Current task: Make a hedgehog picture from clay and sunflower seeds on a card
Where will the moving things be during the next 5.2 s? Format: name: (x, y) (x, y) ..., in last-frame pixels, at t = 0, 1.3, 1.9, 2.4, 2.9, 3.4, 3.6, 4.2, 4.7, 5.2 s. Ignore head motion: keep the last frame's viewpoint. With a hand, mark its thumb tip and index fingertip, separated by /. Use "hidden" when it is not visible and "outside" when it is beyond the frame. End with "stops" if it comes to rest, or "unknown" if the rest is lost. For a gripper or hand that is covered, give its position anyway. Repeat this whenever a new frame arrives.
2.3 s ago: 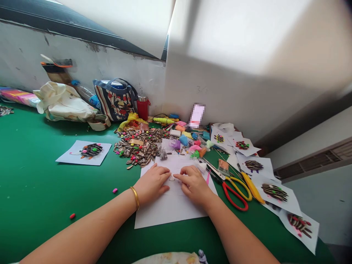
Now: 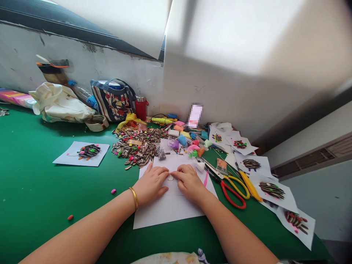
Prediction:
right hand: (181, 179)/(171, 174) (182, 185)/(172, 182) (179, 187)/(169, 181) (180, 184)/(169, 176) (179, 184)/(169, 178) (180, 183)/(170, 178) (181, 182)/(170, 174) (181, 181)/(170, 175) (180, 184)/(169, 179) (179, 186)/(169, 180)

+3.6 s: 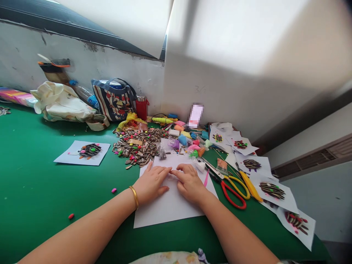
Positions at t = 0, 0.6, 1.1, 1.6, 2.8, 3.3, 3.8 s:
right hand: (181, 182)/(170, 173) (181, 180)/(171, 175) (181, 184)/(170, 179) (180, 185)/(169, 180) (179, 185)/(169, 183) (182, 182)/(175, 184) (180, 184)/(171, 183)

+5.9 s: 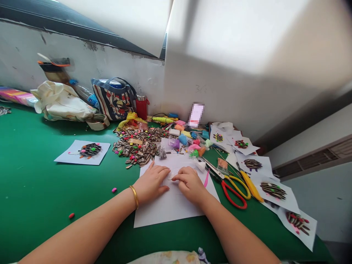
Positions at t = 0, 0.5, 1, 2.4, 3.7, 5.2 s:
right hand: (181, 182)/(171, 181) (183, 179)/(175, 179) (184, 179)/(174, 177) (181, 180)/(171, 172) (179, 184)/(168, 180) (180, 183)/(171, 183)

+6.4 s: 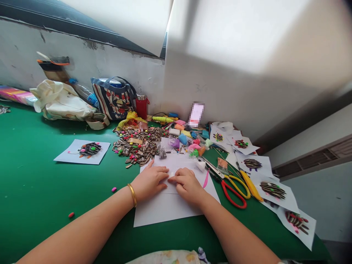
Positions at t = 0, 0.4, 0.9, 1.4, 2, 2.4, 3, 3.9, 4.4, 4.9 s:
white clay in clear plastic bag: (201, 166) (201, 166) (201, 166) (201, 166) (201, 166) (200, 164) (180, 170) (180, 172) (213, 156) (213, 157)
left hand: (166, 185)/(171, 181) (165, 185)/(169, 181) (166, 184)/(172, 181) (168, 185)/(173, 179) (169, 186)/(176, 177) (169, 187)/(174, 171) (172, 182)/(177, 165) (172, 183)/(178, 169) (169, 184)/(173, 167) (168, 184)/(173, 169)
right hand: (179, 184)/(168, 182) (180, 184)/(169, 182) (183, 180)/(174, 182) (184, 180)/(175, 182) (183, 181)/(175, 184) (198, 165)/(200, 159) (182, 173)/(181, 167) (181, 173)/(180, 170) (217, 159)/(215, 155) (203, 162)/(199, 157)

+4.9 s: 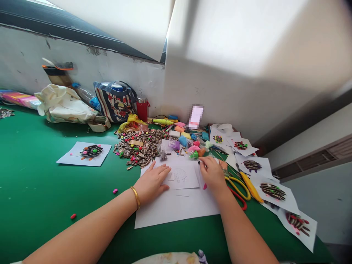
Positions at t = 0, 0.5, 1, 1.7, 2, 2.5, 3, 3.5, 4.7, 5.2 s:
flat packet of orange-brown clay: (224, 165) (224, 165) (224, 165) (224, 165) (223, 164) (222, 163) (219, 160) (182, 171) (211, 164) (213, 164)
left hand: (169, 185)/(173, 170) (169, 187)/(174, 170) (169, 186)/(177, 178) (169, 186)/(175, 176) (169, 186)/(175, 175) (168, 186)/(175, 177) (168, 186)/(175, 176) (177, 172)/(178, 171) (170, 171)/(171, 167) (169, 173)/(171, 169)
right hand: (203, 163)/(199, 158) (194, 168)/(189, 163) (193, 169)/(187, 164) (194, 168)/(188, 165) (220, 161)/(218, 156) (222, 163)/(223, 159) (223, 156)/(220, 151) (187, 170)/(184, 159) (209, 165)/(210, 165) (207, 155)/(207, 151)

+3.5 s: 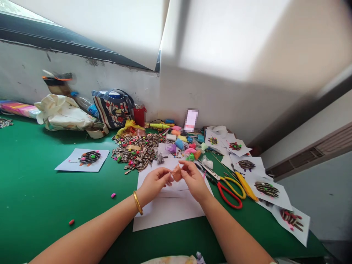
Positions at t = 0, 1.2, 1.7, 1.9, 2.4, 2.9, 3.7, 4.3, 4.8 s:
flat packet of orange-brown clay: (177, 173) (207, 165) (208, 165) (209, 165) stops
small bag of orange clay: (198, 155) (198, 155) (198, 155) (196, 152) (184, 161) (173, 177) stops
left hand: (173, 174)/(174, 173) (166, 173)/(167, 170) (166, 175)/(168, 171) (166, 176)/(168, 172) (167, 175)/(167, 169) (171, 179)/(172, 177) (172, 179)/(171, 177) (169, 177)/(172, 176) (168, 178)/(173, 172)
right hand: (183, 171)/(179, 161) (205, 166)/(205, 166) (202, 157)/(202, 153) (195, 153)/(197, 152) (186, 166)/(188, 146) (171, 183)/(169, 174) (175, 180)/(174, 185) stops

